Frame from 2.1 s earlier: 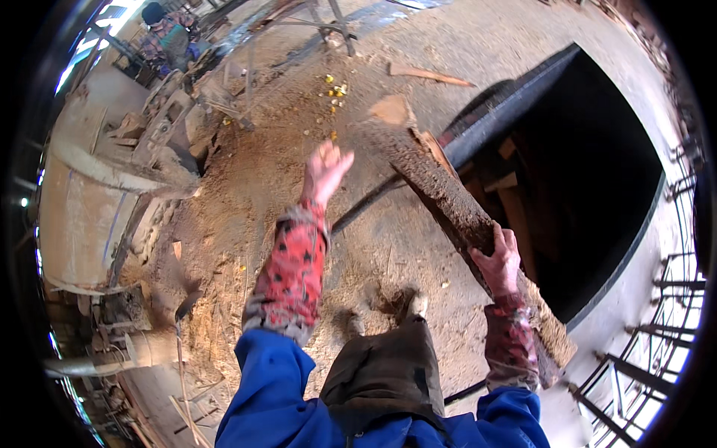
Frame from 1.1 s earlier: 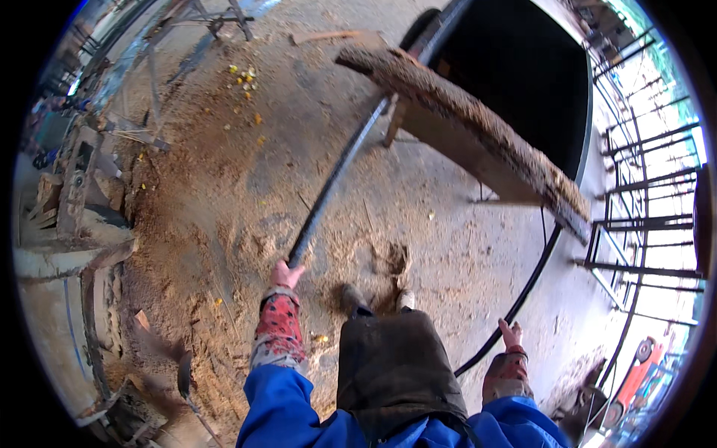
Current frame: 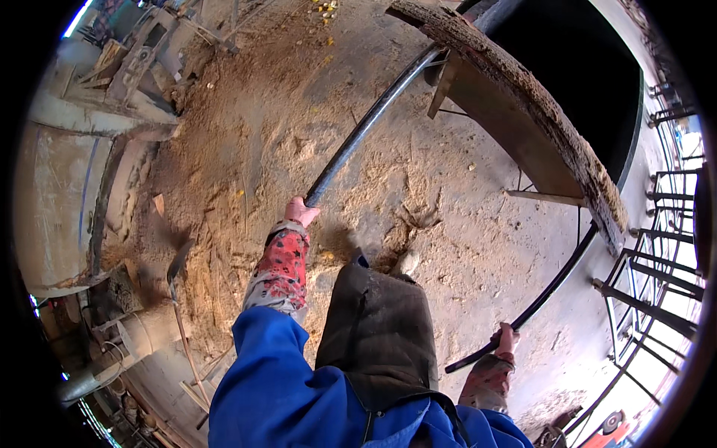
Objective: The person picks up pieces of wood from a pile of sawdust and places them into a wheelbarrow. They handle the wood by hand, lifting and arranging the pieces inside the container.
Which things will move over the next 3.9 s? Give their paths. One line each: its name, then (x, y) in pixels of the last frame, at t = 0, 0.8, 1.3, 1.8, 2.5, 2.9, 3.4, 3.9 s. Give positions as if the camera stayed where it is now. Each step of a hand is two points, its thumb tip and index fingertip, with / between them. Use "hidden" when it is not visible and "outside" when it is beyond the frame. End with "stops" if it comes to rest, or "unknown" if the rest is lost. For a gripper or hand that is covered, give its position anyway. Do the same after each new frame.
black two-wheeled wheelbarrow: (543, 106) (499, 141) (476, 144) (341, 192) (473, 123) stops
long-handled shovel: (177, 308) (177, 308) (177, 308) (177, 308) (177, 308) (177, 308) (186, 327) (183, 329)
left hand: (318, 210)/(307, 208) (261, 237)/(257, 231) (259, 235)/(253, 230) (259, 243)/(248, 230) (207, 320)/(206, 320) (198, 332)/(197, 336) (193, 325)/(187, 326) (188, 336)/(188, 334)
right hand: (504, 321)/(503, 328) (422, 361)/(422, 365) (418, 359)/(415, 365) (414, 349)/(415, 355) (239, 296)/(247, 295) (219, 268)/(225, 266) (215, 274)/(221, 272) (198, 300)/(203, 299)

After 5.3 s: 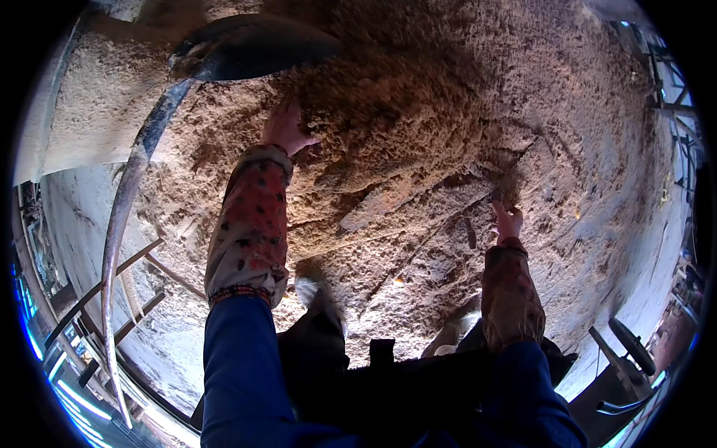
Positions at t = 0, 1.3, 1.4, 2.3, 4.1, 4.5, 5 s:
bunch of sawdust-covered wood offcuts: (414, 196) (397, 165) (396, 164) (413, 179) (435, 205) (466, 220) (458, 220)
left hand: (315, 139)/(295, 96) (381, 139)/(361, 99) (394, 124)/(371, 82) (419, 166)/(401, 142) (416, 209)/(402, 166) (513, 186)/(509, 147) (472, 133)/(493, 105)
right hand: (495, 200)/(501, 204) (445, 215)/(444, 225) (446, 215)/(443, 217) (437, 206)/(433, 198) (467, 240)/(458, 237) (509, 252)/(498, 246) (507, 251)/(496, 249)

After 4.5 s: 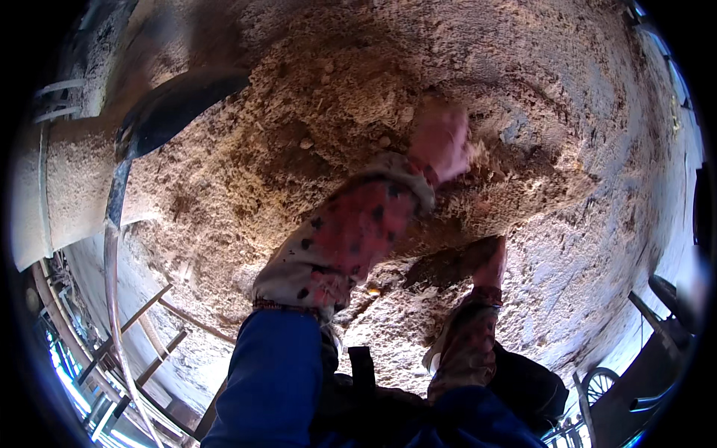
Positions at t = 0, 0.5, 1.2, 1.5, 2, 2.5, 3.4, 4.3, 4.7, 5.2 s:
bunch of sawdust-covered wood offcuts: (459, 207) (452, 208) (431, 211) (432, 207) (429, 205) (438, 208) (448, 188) (432, 184) (491, 235) (647, 400)
left hand: (475, 158)/(459, 113) (419, 112)/(429, 72) (356, 86)/(365, 51) (350, 87)/(355, 53) (333, 81)/(335, 50) (401, 144)/(403, 116) (407, 172)/(396, 172) (422, 137)/(396, 148) (539, 201)/(473, 171) unknown
right hand: (502, 236)/(490, 231) (500, 235)/(488, 235) (497, 233)/(486, 235) (499, 234)/(487, 231) (498, 232)/(486, 233) (496, 234)/(484, 232) (458, 230)/(449, 226) (463, 222)/(450, 214) (518, 307)/(492, 285) unknown

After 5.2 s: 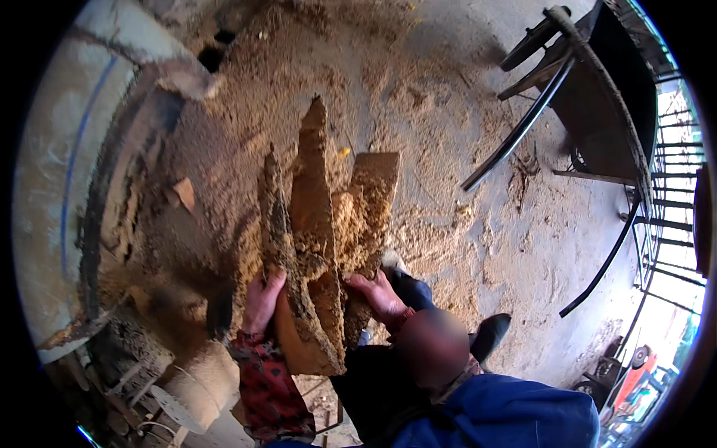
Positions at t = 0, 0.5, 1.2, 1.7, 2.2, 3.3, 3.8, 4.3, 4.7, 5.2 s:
bunch of sawdust-covered wood offcuts: (323, 246) (328, 145) outside (588, 6) (608, 21) hidden hidden hidden hidden hidden
left hand: (281, 270)/(279, 267) (253, 174)/(253, 196) outside unknown
right hand: (348, 277)/(342, 275) (373, 190)/(361, 199) outside (628, 36)/(611, 28) (599, 37)/(594, 38) outside outside outside outside outside

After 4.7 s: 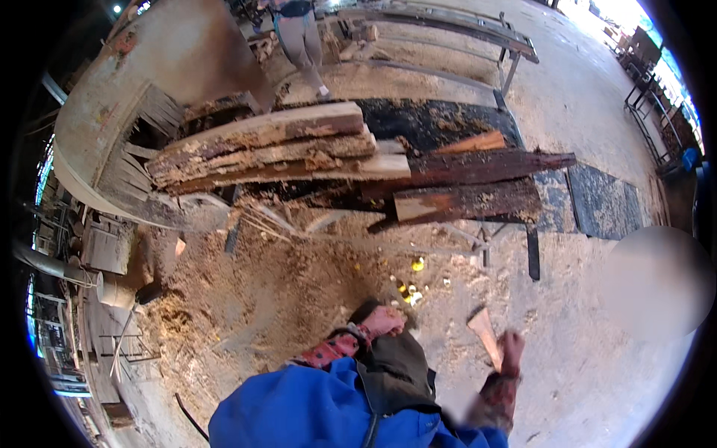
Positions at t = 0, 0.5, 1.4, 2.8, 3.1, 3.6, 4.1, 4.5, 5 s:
bunch of short bark-covered offcuts: (465, 203) (465, 203) (448, 211) (453, 249) (440, 270) (396, 333) (368, 387) (351, 428) outside
long reddish bark-backed plank: (465, 169) (465, 169) (455, 175) (463, 217) (442, 233) (369, 306) (331, 370) (311, 419) outside
left hand: (405, 313)/(398, 322) (438, 282)/(435, 290) (465, 219)/(466, 227) (452, 245)/(453, 242) (449, 271)/(445, 262) (417, 354)/(411, 334) (375, 399)/(369, 382) (359, 439)/(353, 423) outside
right hand: (506, 332)/(501, 339) (484, 271)/(483, 270) (456, 149)/(459, 140) (474, 206)/(480, 198) (471, 215)/(477, 206) (426, 267)/(426, 247) (350, 340)/(349, 312) (325, 392)/(322, 369) outside

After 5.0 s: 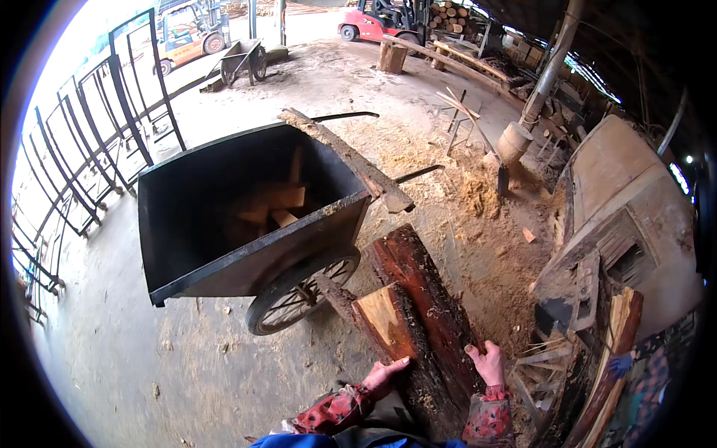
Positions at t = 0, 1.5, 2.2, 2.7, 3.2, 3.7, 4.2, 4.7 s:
bunch of short bark-covered offcuts: (403, 347) (236, 234) hidden hidden hidden hidden hidden hidden
long reddish bark-backed plank: (435, 314) (280, 242) (277, 241) (281, 232) (365, 209) (400, 181) (411, 149) (413, 153)
left hand: (407, 360)/(412, 356) (234, 247)/(234, 253) (267, 240)/(270, 244) (287, 252)/(287, 249) (359, 233)/(353, 225) (412, 203)/(407, 198) (414, 154)/(404, 156) (358, 200)/(344, 202)
right hand: (468, 347)/(487, 355) (291, 232)/(302, 222) (273, 269)/(286, 245) (316, 281)/(314, 253) (418, 293)/(421, 252) (462, 284)/(467, 252) (450, 217)/(449, 205) (436, 181)/(432, 182)

